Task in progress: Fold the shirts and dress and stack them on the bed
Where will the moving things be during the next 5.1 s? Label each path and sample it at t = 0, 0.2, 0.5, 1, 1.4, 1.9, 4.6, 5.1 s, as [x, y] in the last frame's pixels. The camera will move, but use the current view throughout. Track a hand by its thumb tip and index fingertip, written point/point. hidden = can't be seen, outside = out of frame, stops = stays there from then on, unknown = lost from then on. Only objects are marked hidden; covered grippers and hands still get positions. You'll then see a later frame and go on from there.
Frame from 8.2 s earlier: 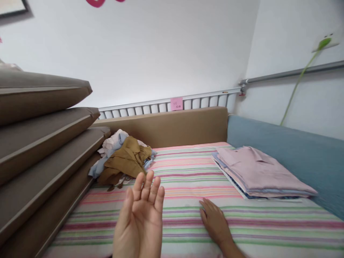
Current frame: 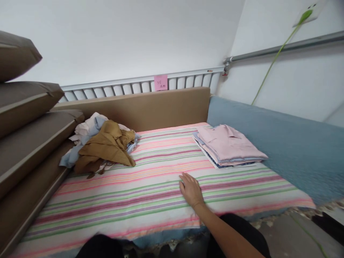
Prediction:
olive-brown buttoned blouse: [106, 147] [106, 147] [106, 147] [111, 151] [135, 185] [121, 236] [156, 199] [164, 191]

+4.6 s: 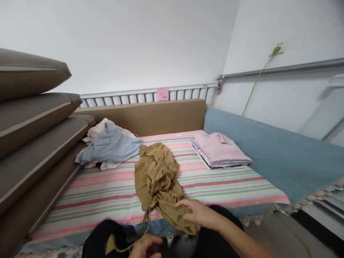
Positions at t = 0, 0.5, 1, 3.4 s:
olive-brown buttoned blouse: [159, 183] [162, 180] [168, 188] [145, 111]
right hand: [186, 218]/[175, 207] [188, 232]/[180, 212] [208, 239]/[196, 220] [192, 84]/[187, 83]

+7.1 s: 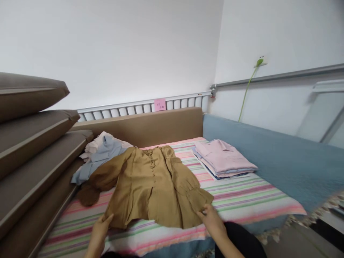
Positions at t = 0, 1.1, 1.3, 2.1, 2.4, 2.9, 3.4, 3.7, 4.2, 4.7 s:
olive-brown buttoned blouse: [152, 186] [152, 194] [152, 193] [154, 192] [155, 192] [157, 194] [156, 194] [157, 190] stops
right hand: [199, 211]/[201, 207] [217, 210]/[213, 204] [210, 199]/[207, 188] [204, 198]/[205, 193] [202, 201]/[200, 194] [217, 207]/[213, 199] [190, 210]/[187, 199] [192, 209]/[188, 200] [169, 173]/[167, 166] [166, 162]/[164, 159]

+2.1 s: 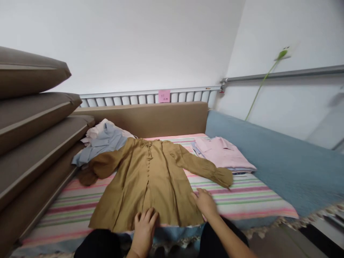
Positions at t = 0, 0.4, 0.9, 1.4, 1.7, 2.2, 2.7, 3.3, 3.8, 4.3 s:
left hand: [151, 224]/[159, 214] [152, 216]/[156, 219] [115, 208]/[116, 206] unknown
right hand: [196, 191]/[198, 187] [193, 194]/[193, 187] [208, 200]/[205, 193] [181, 200]/[180, 191] [182, 200]/[180, 191] [164, 165]/[164, 158] [163, 154]/[162, 151] [163, 148]/[164, 145] [160, 146]/[162, 145] [166, 142]/[167, 139]

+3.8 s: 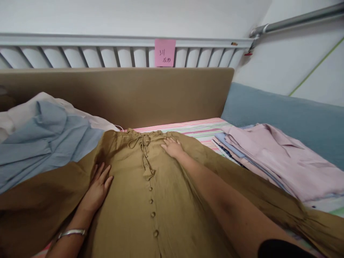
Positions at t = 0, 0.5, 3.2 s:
olive-brown buttoned blouse: [153, 204] [154, 203] outside
left hand: [111, 177]/[110, 166] [112, 177]/[110, 166] [162, 94]/[163, 93]
right hand: [162, 143]/[164, 140] [169, 134]/[171, 128] outside

